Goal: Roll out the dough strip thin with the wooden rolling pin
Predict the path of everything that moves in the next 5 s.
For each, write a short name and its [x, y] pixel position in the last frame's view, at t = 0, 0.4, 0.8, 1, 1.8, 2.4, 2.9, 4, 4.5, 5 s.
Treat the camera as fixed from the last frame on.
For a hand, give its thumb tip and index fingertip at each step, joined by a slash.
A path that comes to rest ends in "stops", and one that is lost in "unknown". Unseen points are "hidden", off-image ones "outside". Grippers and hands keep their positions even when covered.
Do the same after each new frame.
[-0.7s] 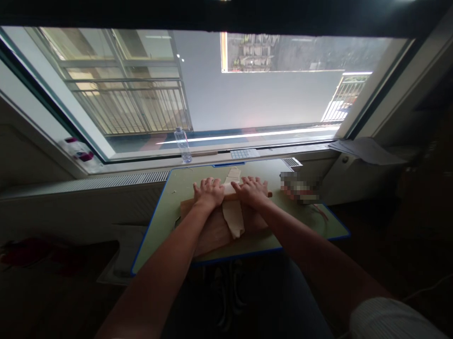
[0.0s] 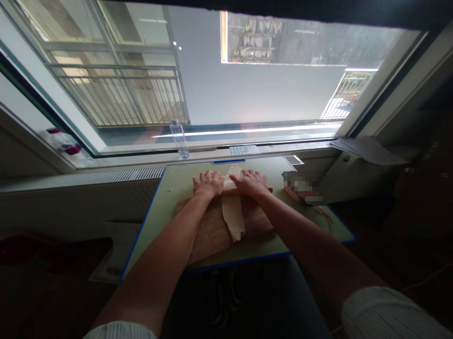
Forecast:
wooden rolling pin: [232, 192] [233, 201] [233, 198] [233, 195] [234, 203] [231, 194] [234, 203] [239, 212] [260, 201] [263, 197]
left hand: [224, 176]/[220, 176] [223, 191]/[220, 189] [222, 188]/[220, 184] [221, 183]/[220, 177] [225, 199]/[225, 191] [223, 178]/[222, 174] [226, 195]/[224, 187] [220, 208]/[220, 204] [230, 177]/[224, 181] unknown
right hand: [230, 175]/[241, 173] [238, 193]/[243, 186] [236, 187]/[240, 184] [232, 180]/[241, 176] [234, 196]/[238, 186] [230, 178]/[236, 172] [236, 195]/[240, 186] [260, 219]/[257, 212] [278, 214]/[276, 209] [283, 212]/[282, 208]

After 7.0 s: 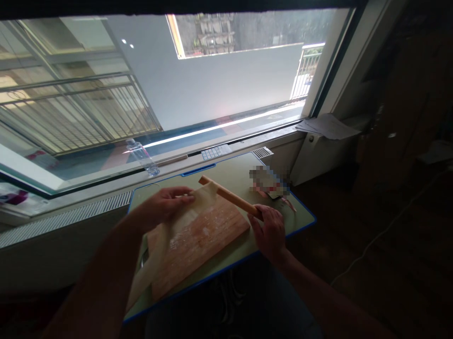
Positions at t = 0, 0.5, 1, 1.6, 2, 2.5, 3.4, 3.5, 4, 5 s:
wooden rolling pin: [234, 199] [237, 189] [216, 208] [211, 214] [204, 221] [205, 218] [215, 210] [214, 213] [214, 210] [215, 206]
pale dough strip: [168, 226] [192, 239] [195, 238] [191, 238] [195, 236] stops
left hand: [196, 194]/[194, 192] [211, 207]/[210, 202] [191, 224]/[189, 230] [186, 233]/[181, 235] [186, 234]/[184, 239] [188, 203]/[187, 198] [202, 191]/[202, 187] [201, 195]/[201, 190] [198, 193]/[200, 194] [201, 188]/[202, 190]
right hand: [252, 215]/[252, 209] [248, 208]/[251, 203] [231, 219]/[233, 214] [225, 222]/[228, 221] [217, 227]/[221, 222] [213, 214]/[218, 201] [218, 196]/[226, 186] [218, 200]/[226, 189] [218, 202]/[224, 191] [218, 196]/[226, 185]

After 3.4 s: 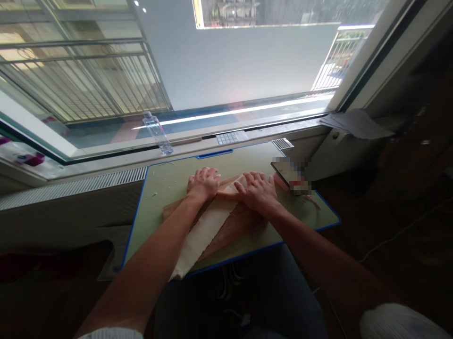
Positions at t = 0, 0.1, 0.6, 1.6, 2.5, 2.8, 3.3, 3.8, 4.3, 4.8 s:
wooden rolling pin: [231, 197] [230, 199] [230, 196] [231, 193] [230, 186] [230, 184] [231, 192] [229, 186] [228, 184] [235, 199]
left hand: [219, 175]/[217, 172] [218, 179]/[216, 174] [216, 176]/[215, 179] [219, 172]/[218, 174] [221, 168]/[219, 167] [220, 165]/[218, 166] [222, 180]/[218, 177] [219, 171]/[218, 170] [218, 166]/[215, 167] [229, 198]/[222, 187]
right hand: [236, 183]/[244, 174] [237, 186]/[244, 176] [237, 188]/[242, 178] [237, 182]/[244, 173] [233, 166]/[242, 161] [233, 162]/[243, 158] [237, 177]/[244, 170] [233, 166]/[240, 162] [231, 161]/[242, 158] [244, 191]/[246, 180]

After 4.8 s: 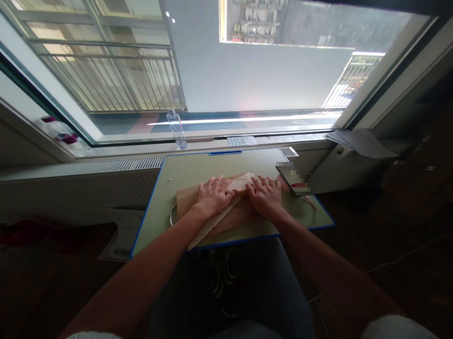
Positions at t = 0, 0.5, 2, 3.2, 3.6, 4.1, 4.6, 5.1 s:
wooden rolling pin: [239, 193] [234, 195] [240, 183] [226, 200] [227, 196] [230, 200] [230, 199] [232, 206]
pale dough strip: [222, 210] [222, 210] [220, 191] [228, 188] stops
left hand: [235, 190]/[229, 181] [206, 207]/[203, 194] [189, 209]/[191, 202] [211, 185]/[210, 185] [215, 183]/[209, 177] [217, 186]/[214, 186] [216, 188]/[216, 183] [218, 196]/[215, 187]
right hand: [249, 186]/[252, 178] [247, 203]/[248, 199] [250, 194]/[254, 192] [240, 201]/[244, 197] [238, 183]/[241, 175] [245, 190]/[249, 178] [241, 186]/[243, 176] [246, 196]/[248, 185]

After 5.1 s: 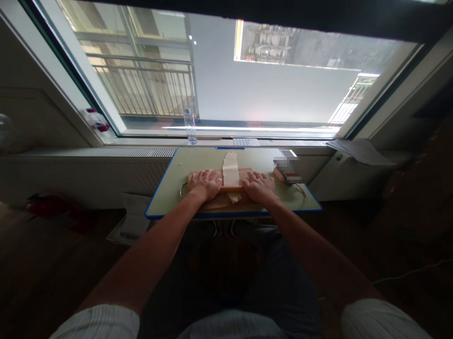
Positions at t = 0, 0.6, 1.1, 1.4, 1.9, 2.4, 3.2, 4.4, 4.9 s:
wooden rolling pin: [231, 189] [231, 190] [230, 192] [230, 193] [231, 196] [231, 199] [231, 190] [231, 184] [231, 192]
left hand: [220, 178]/[218, 173] [219, 180]/[219, 175] [222, 177]/[220, 169] [222, 180]/[221, 171] [221, 185]/[221, 176] [221, 188]/[222, 179] [223, 175]/[221, 169] [220, 161]/[217, 159] [222, 180]/[219, 174]
right hand: [244, 180]/[247, 173] [244, 182]/[245, 178] [238, 175]/[249, 167] [240, 179]/[249, 170] [241, 183]/[248, 173] [243, 188]/[248, 178] [240, 174]/[249, 167] [238, 164]/[249, 160] [240, 180]/[249, 174]

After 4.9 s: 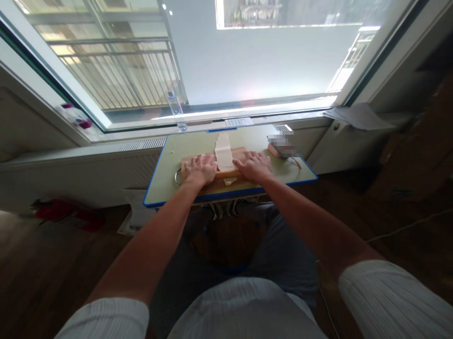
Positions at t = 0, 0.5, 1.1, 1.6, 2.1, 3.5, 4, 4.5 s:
wooden rolling pin: [226, 173] [227, 179] [228, 180] [226, 172] [226, 167] [227, 173] [239, 159] [221, 168]
pale dough strip: [224, 159] [224, 159] [224, 159] [224, 159] [224, 159] [224, 159] [224, 154] [218, 153]
left hand: [215, 161]/[212, 157] [215, 169]/[214, 162] [214, 172]/[214, 166] [216, 159]/[214, 154] [215, 151]/[213, 148] [213, 168]/[212, 163] [222, 178]/[226, 175] [209, 177]/[210, 175]
right hand: [234, 160]/[243, 152] [238, 167]/[244, 166] [238, 169]/[246, 167] [232, 158]/[240, 152] [230, 148]/[240, 145] [236, 177]/[237, 170] [252, 169]/[253, 166] [235, 176]/[237, 174]

